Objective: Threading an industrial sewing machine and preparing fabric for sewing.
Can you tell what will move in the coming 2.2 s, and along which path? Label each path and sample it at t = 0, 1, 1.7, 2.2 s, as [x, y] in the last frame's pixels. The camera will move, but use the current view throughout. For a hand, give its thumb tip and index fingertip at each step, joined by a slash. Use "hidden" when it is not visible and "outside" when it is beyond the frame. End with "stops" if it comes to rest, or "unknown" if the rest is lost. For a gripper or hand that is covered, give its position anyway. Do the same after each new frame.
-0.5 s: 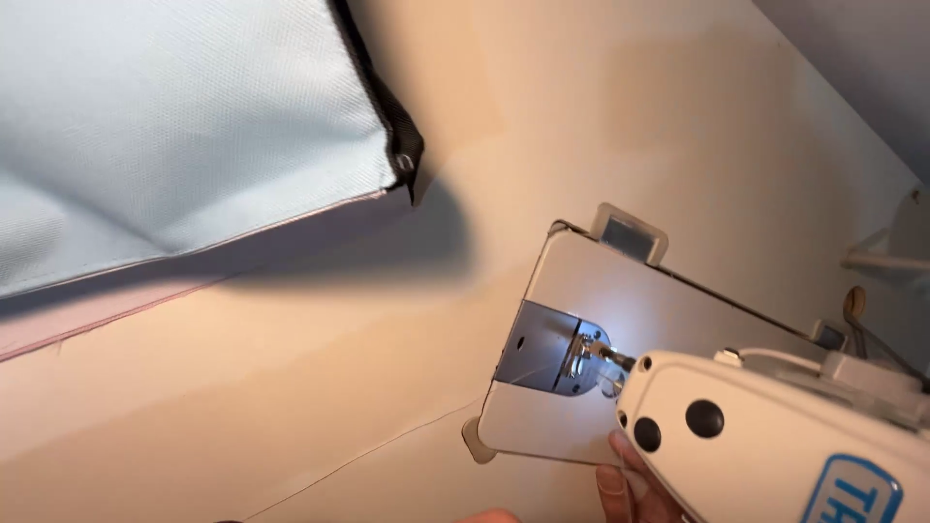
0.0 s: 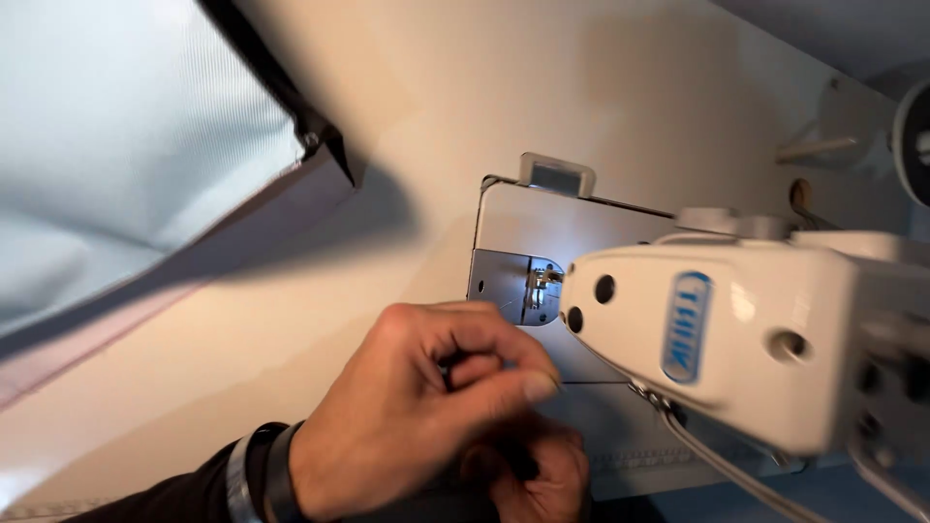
thin pink sewing thread: [561, 386] [535, 282] [533, 275] [533, 274]
left hand: [542, 391]/[542, 398] [497, 290]/[501, 287] [477, 294]/[484, 283] [474, 300]/[482, 283]

